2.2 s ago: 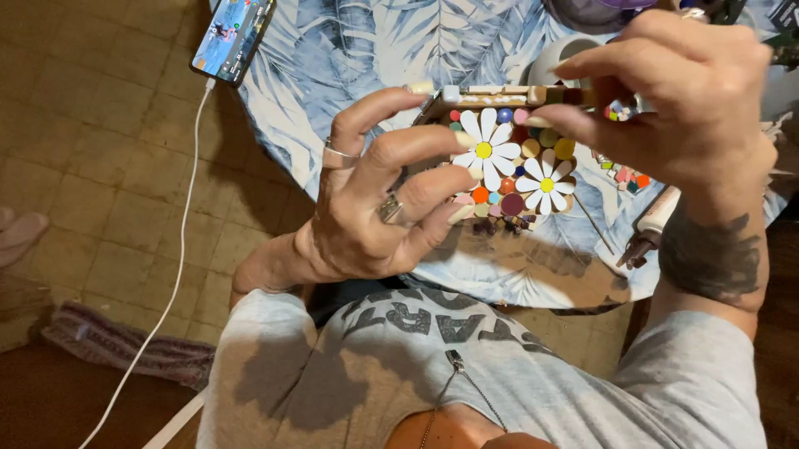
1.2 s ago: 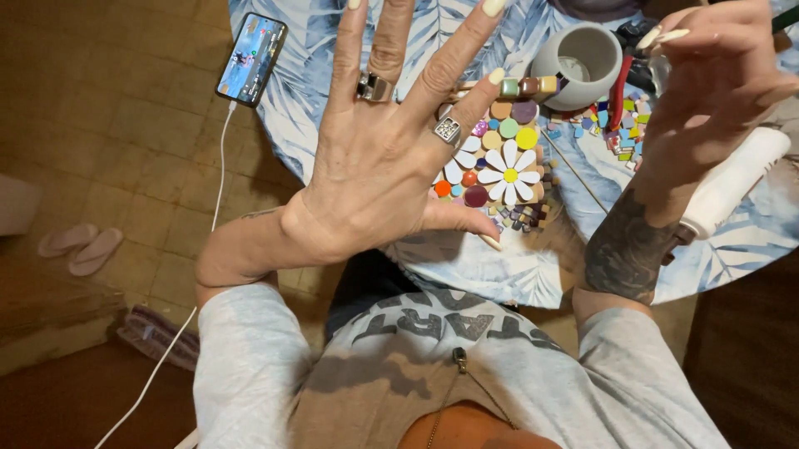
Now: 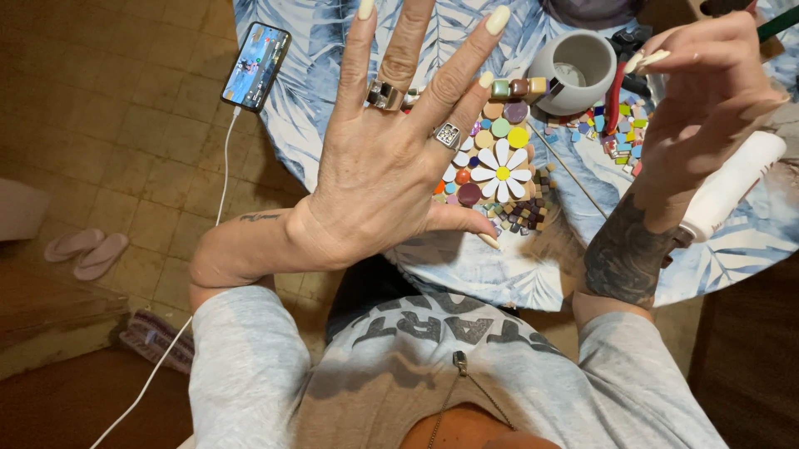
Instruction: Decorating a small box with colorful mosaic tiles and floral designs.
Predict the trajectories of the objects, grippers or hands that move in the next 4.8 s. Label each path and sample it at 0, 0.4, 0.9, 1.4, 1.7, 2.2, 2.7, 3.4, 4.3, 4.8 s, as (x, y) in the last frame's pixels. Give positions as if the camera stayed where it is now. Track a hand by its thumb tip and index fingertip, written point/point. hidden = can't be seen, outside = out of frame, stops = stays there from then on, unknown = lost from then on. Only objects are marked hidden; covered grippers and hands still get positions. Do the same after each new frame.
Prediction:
left hand: (488, 248)/(477, 80) (497, 264)/(491, 70) (479, 236)/(492, 62) (487, 225)/(463, 78) (501, 232)/(468, 81) (483, 220)/(469, 72) (478, 221)/(475, 66) (477, 224)/(496, 53) (348, 205)/(350, 151) (344, 181)/(350, 150)
right hand: (767, 108)/(659, 66) (770, 128)/(658, 75) (541, 233)/(485, 121) (522, 203)/(478, 109) (525, 207)/(475, 106) (527, 201)/(483, 100) (533, 213)/(488, 100) (595, 216)/(556, 85) (623, 110)/(655, 103) (475, 95)/(513, 24)

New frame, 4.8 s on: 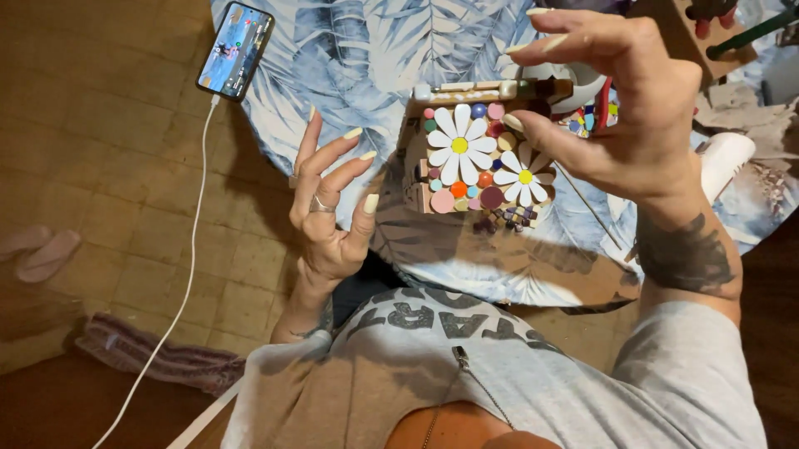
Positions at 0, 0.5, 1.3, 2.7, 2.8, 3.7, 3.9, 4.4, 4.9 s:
left hand: (365, 196)/(368, 161) (352, 196)/(355, 162) (351, 198)/(354, 163) (353, 199)/(353, 163) (353, 198)/(353, 164) (358, 218)/(350, 179) (361, 227)/(353, 192) (390, 215)/(383, 185) (390, 205)/(368, 179)
right hand: (507, 109)/(557, 42) (502, 94)/(535, 50) (497, 83)/(523, 64) (493, 85)/(518, 68) (494, 86)/(519, 69) (716, 95)/(691, 83) (718, 107)/(711, 111) (745, 153)/(676, 174) (616, 185)/(617, 179)

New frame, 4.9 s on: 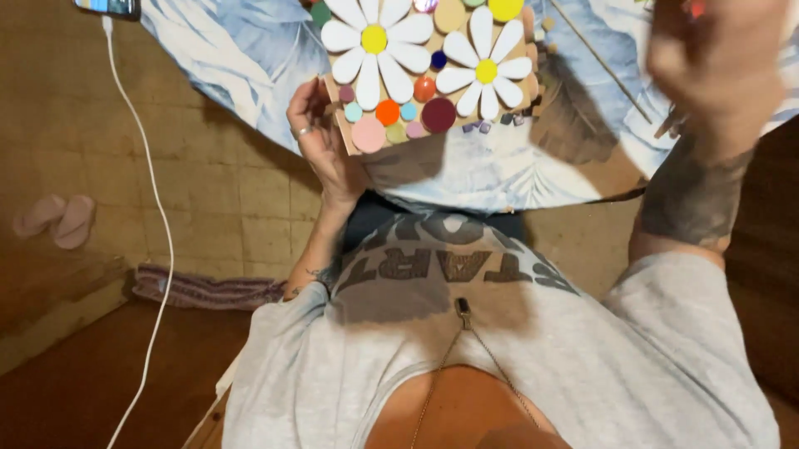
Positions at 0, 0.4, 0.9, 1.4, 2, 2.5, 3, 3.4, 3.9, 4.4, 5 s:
left hand: (341, 120)/(310, 90) (347, 136)/(316, 90) (289, 125)/(262, 89) (232, 141)/(201, 113) (219, 142)/(196, 120) (217, 196)/(227, 78) (322, 177)/outside (339, 196)/outside (348, 189)/outside (346, 191)/outside (344, 199)/outside
right hand: (645, 31)/(646, 22) (537, 81)/(538, 70) (552, 56)/(567, 46) outside outside outside outside outside outside outside outside

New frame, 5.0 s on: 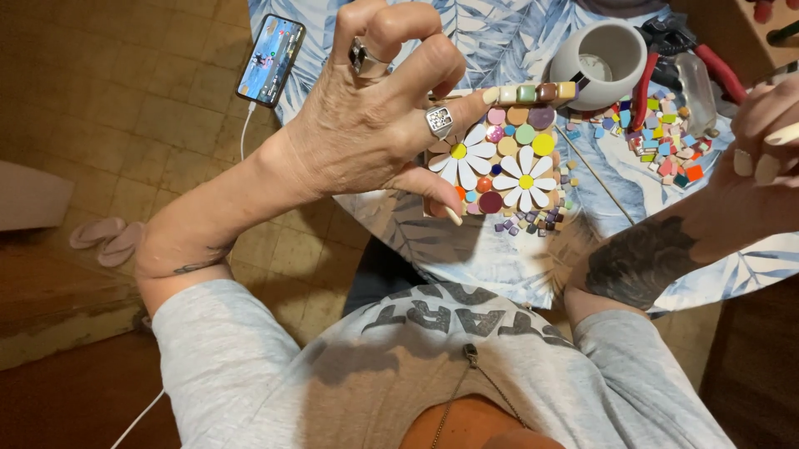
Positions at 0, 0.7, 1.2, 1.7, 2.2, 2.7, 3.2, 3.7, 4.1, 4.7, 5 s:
purple square tile: hidden (492, 92) (492, 92) (492, 92) (491, 83) (494, 84) (496, 84) (505, 81) stops
left hand: (459, 228)/(485, 93) (466, 244)/(492, 71) (423, 208)/(430, 165) (363, 207)/(386, 185) (359, 201)/(382, 183) (356, 200)/(379, 183) (353, 199)/(375, 181) (375, 219)/(362, 186) (405, 228)/(399, 229) (418, 204)/(411, 210) (410, 200)/(410, 208)
right hand: outside/(775, 182) outside/(780, 179) (667, 97)/(685, 70) (514, 81)/(503, 65) (492, 92)/(494, 70) (498, 84)/(494, 73) (498, 84)/(491, 76) (642, 87)/(637, 27) (629, 175)/(636, 174) (612, 208)/(607, 207) (575, 224)/(575, 219)

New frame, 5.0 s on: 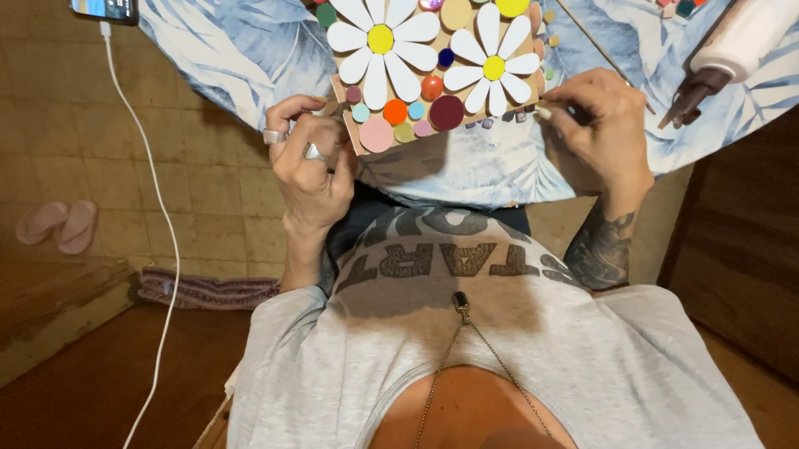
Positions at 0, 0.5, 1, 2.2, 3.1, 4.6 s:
green square tile: hidden (548, 101) outside outside outside hidden
left hand: (334, 131)/(338, 142) (327, 134)/(333, 138) (240, 153)/(274, 138) (240, 199)/(262, 108) (234, 178)/(263, 122) (377, 204)/outside
right hand: (548, 103)/(547, 97) (553, 100)/(561, 94) outside outside outside outside

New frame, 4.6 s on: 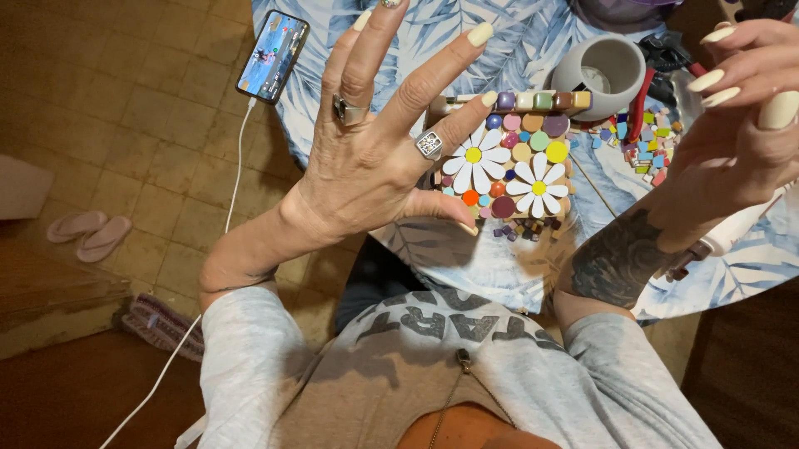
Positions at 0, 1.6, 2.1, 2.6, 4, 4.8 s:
thin wooden skewer: (602, 182) (707, 96) (654, 226) (671, 221) (687, 184) (679, 187)
left hand: (477, 243)/(489, 97) (497, 224)/(469, 110) (490, 204)/(464, 109) (492, 202)/(462, 109) (480, 191)/(467, 113) (477, 188)/(466, 112)
right hand: (767, 115)/(714, 102) outside/(793, 132) (691, 208)/(605, 171) (702, 213)/(622, 182) (733, 174)/(673, 144) (719, 169)/(662, 144)

